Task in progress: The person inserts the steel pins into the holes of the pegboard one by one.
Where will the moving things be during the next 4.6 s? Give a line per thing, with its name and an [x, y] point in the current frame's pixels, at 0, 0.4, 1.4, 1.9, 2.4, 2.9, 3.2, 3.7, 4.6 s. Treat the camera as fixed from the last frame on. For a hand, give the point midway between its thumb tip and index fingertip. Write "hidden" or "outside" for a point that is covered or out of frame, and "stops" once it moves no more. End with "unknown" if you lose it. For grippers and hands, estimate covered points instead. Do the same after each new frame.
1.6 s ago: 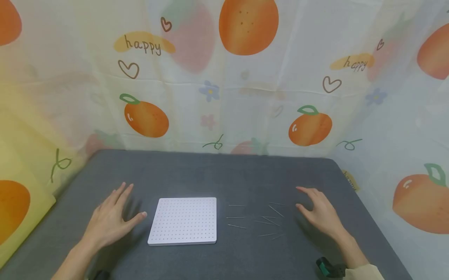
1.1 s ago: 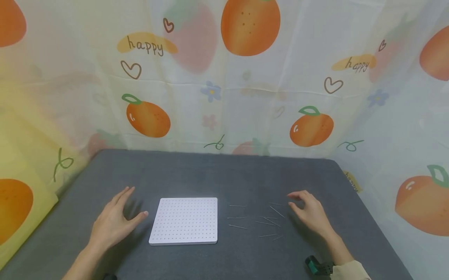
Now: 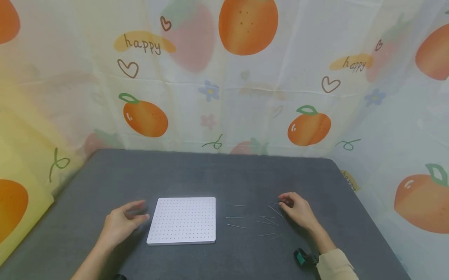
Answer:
thin steel pin: [274, 203] [274, 203] [274, 203] [275, 203] [275, 203] [271, 193] [265, 192] [255, 193] [229, 198]
left hand: [144, 207] [148, 211] [152, 215] stops
right hand: [275, 201] [273, 201] [272, 203] [271, 203] [272, 202] [268, 194] [262, 193] [251, 192] [226, 196]

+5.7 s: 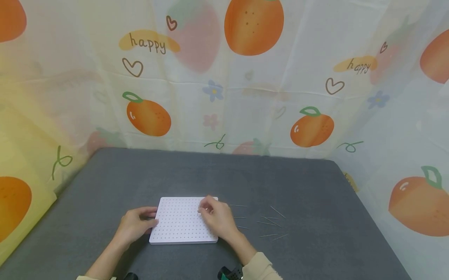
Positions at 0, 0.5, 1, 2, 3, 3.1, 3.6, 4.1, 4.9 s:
thin steel pin: [199, 212] [187, 220] [185, 221] stops
right hand: [197, 208] [185, 216] [182, 218] [181, 220] [211, 203] [215, 201] [228, 197] [235, 198] [235, 204]

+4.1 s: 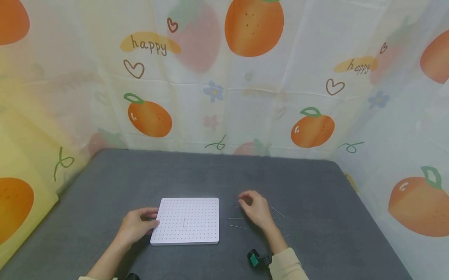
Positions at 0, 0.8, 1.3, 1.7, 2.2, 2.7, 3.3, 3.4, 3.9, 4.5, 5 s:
thin steel pin: [236, 205] [236, 205] [239, 205] [239, 206] [240, 205] [241, 201] [233, 202] [231, 202] [222, 205] [209, 208] [196, 213]
right hand: [236, 198] [235, 204] [237, 205] [237, 205] [238, 205] [238, 200] [230, 201] [228, 201] [219, 203] [206, 205] [194, 211]

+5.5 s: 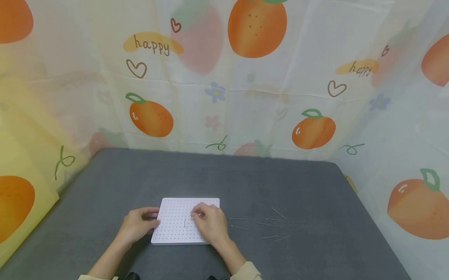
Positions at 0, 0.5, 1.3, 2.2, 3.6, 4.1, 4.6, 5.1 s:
right hand: [189, 212] [187, 214] [187, 214] [210, 208] [234, 216] stops

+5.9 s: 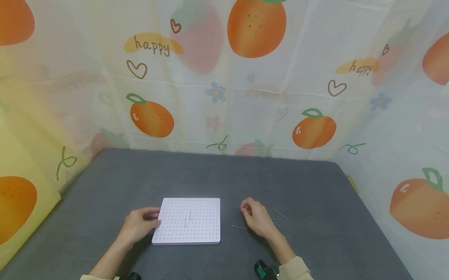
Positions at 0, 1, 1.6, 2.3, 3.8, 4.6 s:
thin steel pin: [241, 209] [228, 212] [215, 212] [202, 216] [193, 220] [193, 219]
right hand: [237, 208] [225, 209] [213, 209] [200, 213] [192, 218] [195, 219]

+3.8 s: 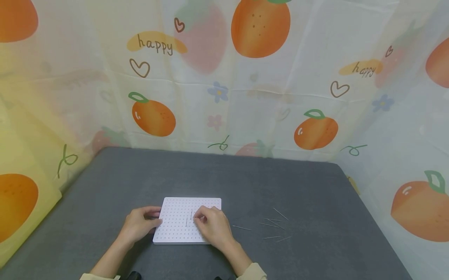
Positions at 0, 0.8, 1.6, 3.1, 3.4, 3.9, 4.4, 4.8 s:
thin steel pin: [242, 227] [242, 227] hidden [241, 227] [241, 227] [241, 227] [241, 224] [240, 216]
right hand: [193, 218] [197, 219] [223, 215] [238, 226] [238, 226] [238, 227] [238, 223] [238, 215]

